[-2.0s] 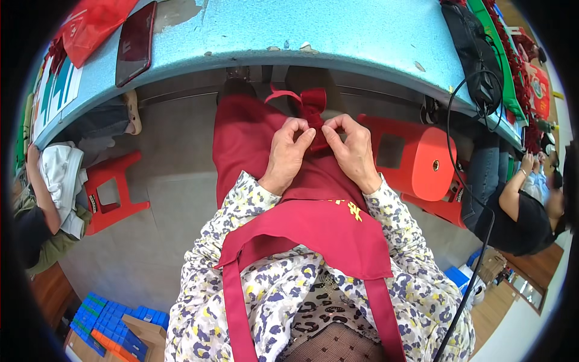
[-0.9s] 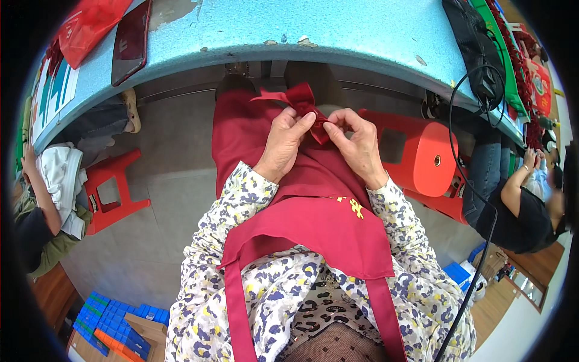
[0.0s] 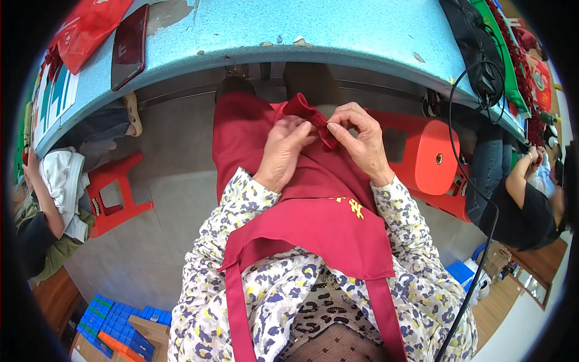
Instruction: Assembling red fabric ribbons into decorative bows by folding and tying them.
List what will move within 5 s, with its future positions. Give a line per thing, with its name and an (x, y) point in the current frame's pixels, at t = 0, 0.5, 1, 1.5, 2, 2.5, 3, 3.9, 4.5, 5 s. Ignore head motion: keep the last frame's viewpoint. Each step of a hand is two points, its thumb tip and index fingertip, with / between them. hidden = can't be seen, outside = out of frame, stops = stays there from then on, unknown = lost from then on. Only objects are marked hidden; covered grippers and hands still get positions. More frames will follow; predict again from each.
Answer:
dark red velvet ribbon bow: (316, 120) (324, 140) (322, 147) (318, 153) (309, 156) (316, 165) (311, 167) (321, 166) stops
left hand: (309, 125)/(311, 116) (310, 153)/(314, 131) (322, 155)/(316, 153) (315, 157)/(310, 156) (312, 163)/(307, 159) (309, 170)/(307, 162) (302, 174)/(298, 164) (310, 173)/(313, 166) (311, 172)/(315, 166) (311, 174)/(311, 172)
right hand: (332, 125)/(333, 123) (333, 146)/(336, 144) (327, 148)/(331, 148) (322, 155)/(328, 156) (313, 156)/(325, 153) (325, 168)/(334, 163) (321, 175)/(330, 168) (325, 177)/(330, 171) (332, 175)/(333, 169) (325, 176)/(326, 171)

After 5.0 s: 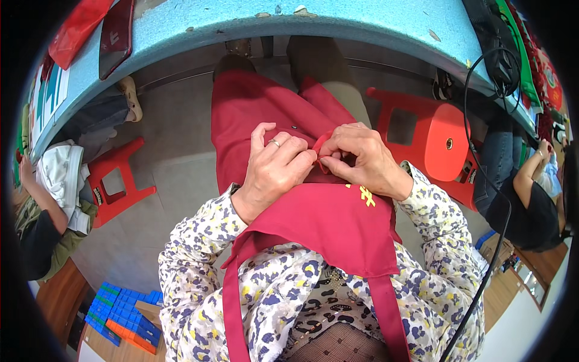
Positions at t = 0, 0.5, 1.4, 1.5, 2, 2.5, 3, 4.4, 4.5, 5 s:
dark red velvet ribbon bow: (320, 151) (312, 156) (321, 155) (322, 158) (312, 139) (318, 131) (326, 120) (315, 84) (318, 81) (313, 88)
left hand: (309, 160)/(309, 157) (304, 169)/(303, 161) (308, 175)/(305, 176) (311, 179)/(306, 179) (308, 149)/(305, 146) (319, 154)/(308, 152) (321, 141)/(315, 132) (280, 77)/(304, 63) (269, 73)/(294, 60) (241, 72)/(267, 71)
right hand: (328, 161)/(329, 155) (323, 165)/(323, 162) (333, 183)/(335, 177) (335, 184)/(336, 178) (354, 118)/(349, 114) (317, 118)/(324, 122) (317, 127)/(323, 125) (341, 82)/(339, 84) (345, 80)/(343, 81) (342, 85)/(339, 85)

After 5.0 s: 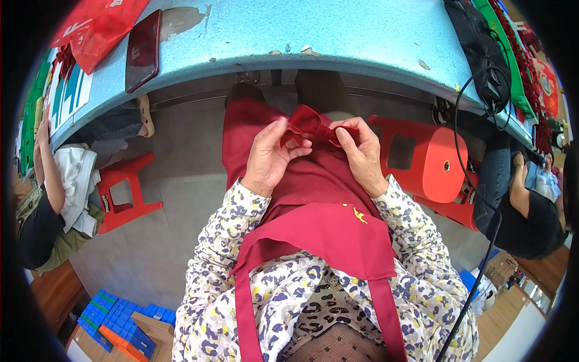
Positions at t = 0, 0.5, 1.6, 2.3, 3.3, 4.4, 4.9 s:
left hand: (273, 119)/(290, 119) (298, 134)/(294, 123) (303, 134)/(304, 136) (314, 137)/(314, 136) (314, 131)/(313, 126) (314, 127)/(315, 123) (316, 135)/(316, 125)
right hand: (338, 130)/(336, 129) (336, 133)/(334, 132) (319, 137)/(316, 132) (322, 135)/(321, 134) (321, 128)/(315, 126) (333, 136)/(334, 130) (329, 136)/(331, 134)

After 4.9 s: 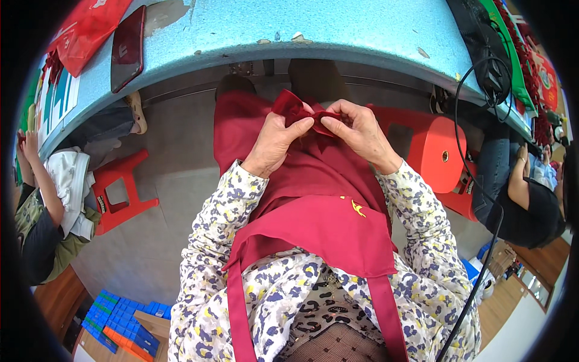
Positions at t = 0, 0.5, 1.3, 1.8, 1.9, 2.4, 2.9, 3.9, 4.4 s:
dark red velvet ribbon bow: (312, 117) (314, 118) (316, 111) (320, 109) (320, 110) (314, 121) (314, 125) (312, 141) (310, 143)
left hand: (310, 120)/(311, 109) (312, 114)/(320, 107) (316, 107)/(320, 107) (319, 106)/(322, 116) (317, 105)/(317, 120) (316, 120)/(312, 127) (320, 128)/(317, 129) (299, 122)/(309, 129) (291, 127)/(297, 131)
right hand: (325, 121)/(327, 120) (325, 113)/(327, 119) (328, 105)/(329, 110) (330, 98)/(333, 105) (329, 98)/(332, 107) (327, 102)/(333, 117) (325, 114)/(327, 131) (328, 135)/(326, 147) (328, 135)/(329, 144)

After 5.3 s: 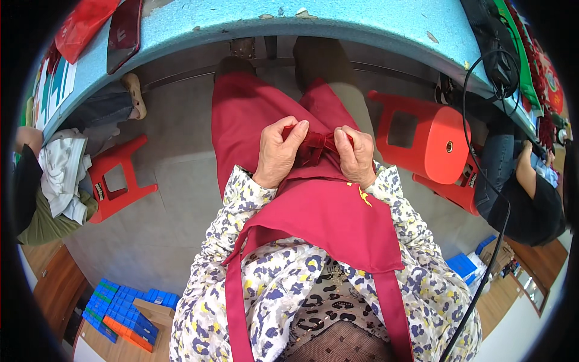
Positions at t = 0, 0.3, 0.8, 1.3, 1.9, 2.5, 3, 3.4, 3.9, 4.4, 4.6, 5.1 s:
dark red velvet ribbon bow: (316, 141) (318, 152) (319, 178) (318, 172) (316, 172) (324, 148) (328, 134) (334, 132) (332, 129) (329, 135) (333, 137) (349, 161)
left hand: (305, 122)/(301, 138) (304, 133)/(302, 150) (305, 159)/(306, 172) (302, 154)/(305, 167) (298, 152)/(298, 158) (291, 120)/(313, 121) (325, 144)/(328, 155) (339, 142)/(343, 146) (348, 146)/(350, 147) (322, 139)/(333, 143) (328, 143)/(337, 142) (343, 159)/(334, 149)
right hand: (337, 130)/(338, 140) (340, 142)/(342, 154) (343, 167)/(345, 181) (341, 161)/(340, 174) (342, 161)/(342, 175) (364, 141)/(348, 162) (357, 127)/(361, 143) (357, 121)/(356, 132) (340, 115)/(343, 123) (321, 119)/(324, 119) (321, 127)/(322, 117) (378, 164)/(388, 149)

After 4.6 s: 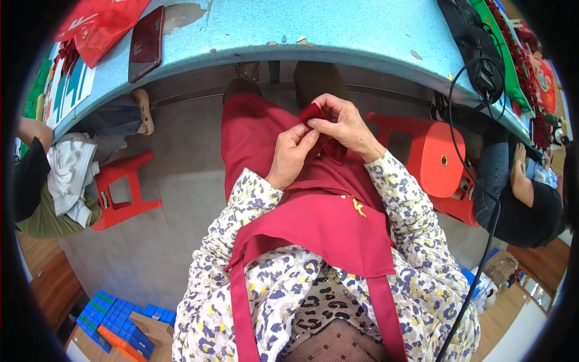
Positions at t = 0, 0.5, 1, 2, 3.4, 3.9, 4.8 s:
dark red velvet ribbon bow: (319, 129) (327, 136) (333, 147) (320, 127) (310, 120) (300, 113) (314, 144)
left hand: (316, 133)/(323, 134) (325, 139)/(318, 131) (336, 148)/(327, 141) (326, 135)/(326, 126) (303, 123)/(304, 119) (289, 111)/(294, 113) (314, 143)/(320, 147)
right hand: (311, 122)/(311, 116) (344, 135)/(349, 124) (346, 149)/(348, 139) (323, 120)/(323, 120) (336, 98)/(328, 99) (325, 114)/(316, 117) (322, 141)/(319, 141)

